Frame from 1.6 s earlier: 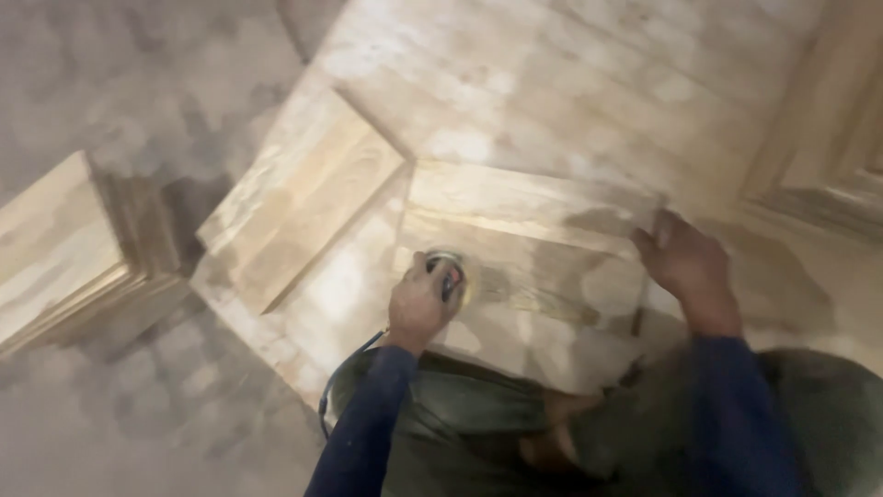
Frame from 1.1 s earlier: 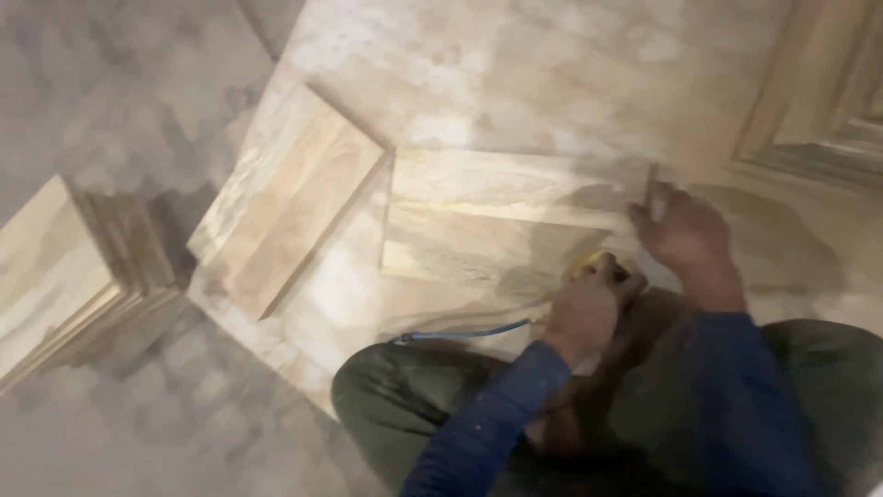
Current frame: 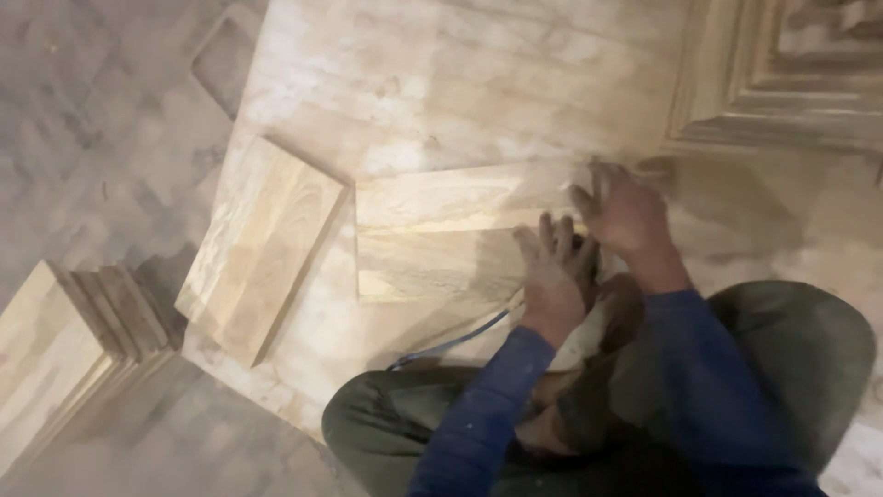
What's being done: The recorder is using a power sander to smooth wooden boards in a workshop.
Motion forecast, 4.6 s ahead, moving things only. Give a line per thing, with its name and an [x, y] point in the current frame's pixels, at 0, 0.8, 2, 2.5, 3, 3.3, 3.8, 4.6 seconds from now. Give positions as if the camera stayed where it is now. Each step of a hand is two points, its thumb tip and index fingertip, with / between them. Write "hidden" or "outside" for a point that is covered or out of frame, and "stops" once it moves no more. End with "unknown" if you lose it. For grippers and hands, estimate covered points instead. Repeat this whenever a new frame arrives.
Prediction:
round yellow and black power sander: [568, 260] [415, 234] [453, 194] [563, 184] [399, 186] [384, 188] [555, 176] [379, 192]
left hand: [597, 282]/[581, 233] [449, 248]/[400, 207] [469, 203]/[437, 169] [571, 177]/[559, 156] [405, 178]/[379, 170] [394, 180]/[365, 172] [554, 172]/[550, 148] [389, 184]/[365, 175]
right hand: [574, 191]/[596, 162] [571, 180]/[591, 153] [590, 165]/[608, 141] [607, 160]/[620, 140] [603, 168]/[612, 152] [595, 162]/[606, 146] [612, 153]/[617, 136] [620, 169]/[613, 161]

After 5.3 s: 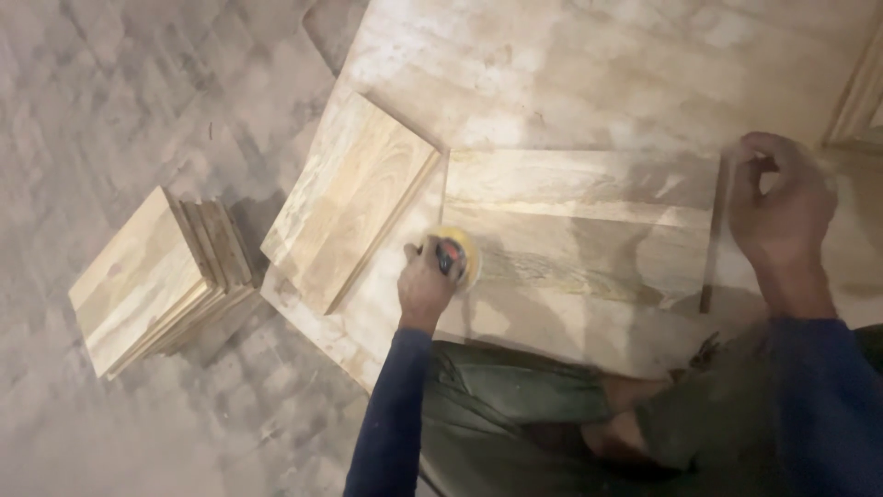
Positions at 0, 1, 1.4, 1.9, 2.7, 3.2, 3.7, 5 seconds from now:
round yellow and black power sander: [450, 258] [469, 193] [457, 259] [627, 278] [479, 260] [548, 251] [650, 252] [668, 205]
left hand: [462, 263]/[437, 240] [480, 199]/[461, 179] [470, 265]/[453, 242] [622, 300]/[644, 273] [492, 278]/[483, 259] [563, 264]/[553, 245] [659, 280]/[672, 242] [671, 224]/[688, 183]
right hand: [752, 162]/[749, 153] [739, 160]/[739, 149] [745, 158]/[745, 149] [759, 143]/[764, 128] [763, 150]/[768, 143] [769, 144]/[776, 127] [757, 142]/[766, 129] [767, 151]/[767, 132]

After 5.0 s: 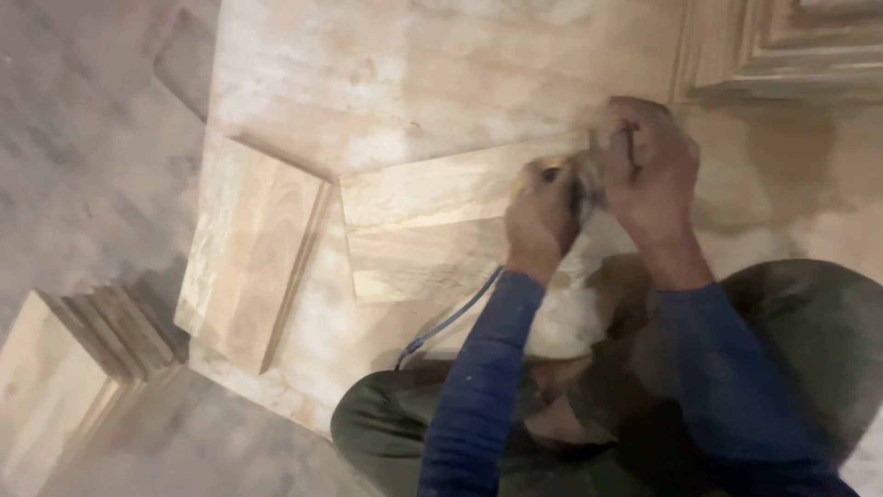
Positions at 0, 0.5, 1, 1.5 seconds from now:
round yellow and black power sander: [561, 189] [373, 217] [488, 180] [498, 159]
left hand: [569, 206]/[573, 165] [392, 218]/[363, 205] [500, 176]/[488, 156] [519, 153]/[501, 125]
right hand: [622, 131]/[619, 114] [618, 128]/[619, 111] [642, 110]/[635, 90] [640, 108]/[633, 92]

